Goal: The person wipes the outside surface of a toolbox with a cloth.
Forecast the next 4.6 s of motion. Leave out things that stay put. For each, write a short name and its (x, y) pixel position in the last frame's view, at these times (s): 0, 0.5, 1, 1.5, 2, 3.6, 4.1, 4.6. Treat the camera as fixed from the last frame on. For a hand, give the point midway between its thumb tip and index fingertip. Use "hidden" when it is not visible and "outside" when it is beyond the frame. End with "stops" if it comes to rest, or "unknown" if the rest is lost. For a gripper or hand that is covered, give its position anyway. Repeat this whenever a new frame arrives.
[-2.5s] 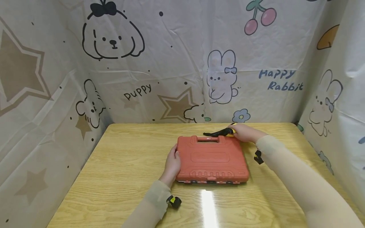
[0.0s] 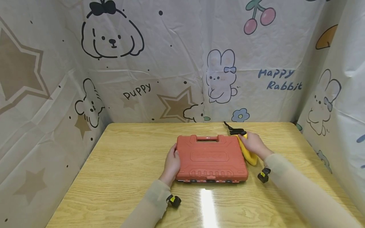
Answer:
yellow cloth with black trim: (247, 149) (249, 154) (253, 162) (255, 170) (256, 175) (259, 194) (256, 199) (249, 201)
right hand: (236, 135) (237, 138) (238, 145) (240, 151) (242, 156) (247, 171) (243, 174) (238, 178)

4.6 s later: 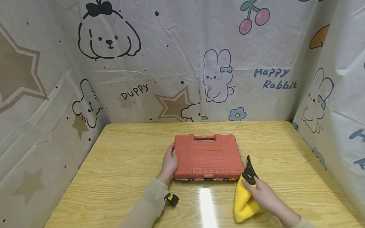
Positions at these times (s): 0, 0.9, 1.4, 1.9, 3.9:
yellow cloth with black trim: (246, 198) (236, 202) (231, 202) (230, 202) (197, 207)
right hand: (235, 176) (224, 179) (218, 179) (218, 178) (182, 186)

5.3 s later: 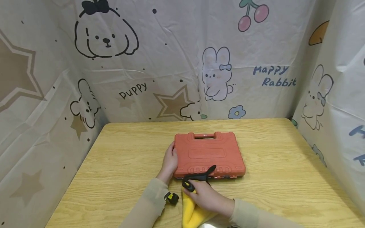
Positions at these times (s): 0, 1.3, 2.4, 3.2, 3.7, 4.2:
yellow cloth with black trim: (194, 206) (201, 203) (203, 181) (205, 177) (204, 174) (202, 172)
left hand: (171, 143) (171, 144) (180, 141) (192, 157) (190, 153) (189, 151)
right hand: (179, 186) (188, 186) (204, 162) (207, 156) (207, 153) (212, 151)

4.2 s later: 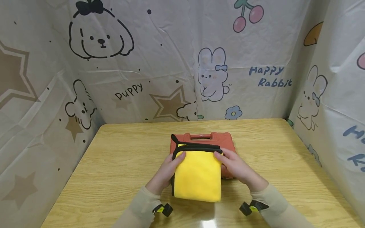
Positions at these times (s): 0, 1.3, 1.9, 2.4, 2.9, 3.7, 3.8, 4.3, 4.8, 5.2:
yellow cloth with black trim: (197, 173) (150, 153) (142, 151) (159, 151) (165, 150) (166, 151) (166, 152) (164, 159) (162, 165) (161, 170)
left hand: (185, 152) (142, 135) (141, 133) (159, 132) (165, 130) (166, 134) (166, 135) (166, 141) (165, 148) (164, 154)
right hand: (207, 152) (226, 140) stops

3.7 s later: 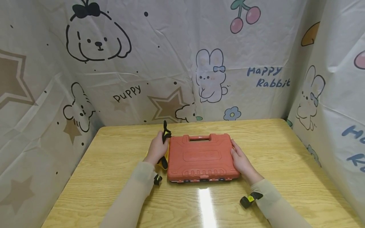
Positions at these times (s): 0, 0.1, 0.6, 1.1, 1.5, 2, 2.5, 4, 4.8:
yellow cloth with black trim: (165, 153) (165, 154) (163, 161) (161, 167) (160, 172) (158, 178) (156, 184) (153, 192) (152, 198)
left hand: (165, 136) (165, 136) (164, 142) (164, 150) (162, 155) (162, 163) (162, 166) (163, 183) (166, 188)

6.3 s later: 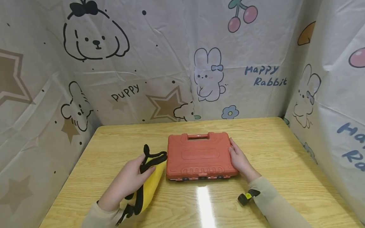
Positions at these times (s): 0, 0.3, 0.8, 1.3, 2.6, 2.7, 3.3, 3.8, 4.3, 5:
yellow cloth with black trim: (148, 182) (155, 176) (165, 169) (181, 165) (201, 167) (202, 166) (216, 152) (235, 147) (244, 143) (260, 138)
left hand: (151, 162) (154, 161) (162, 152) (171, 146) (185, 143) (185, 143) (187, 136) (191, 133) (194, 132) (196, 134)

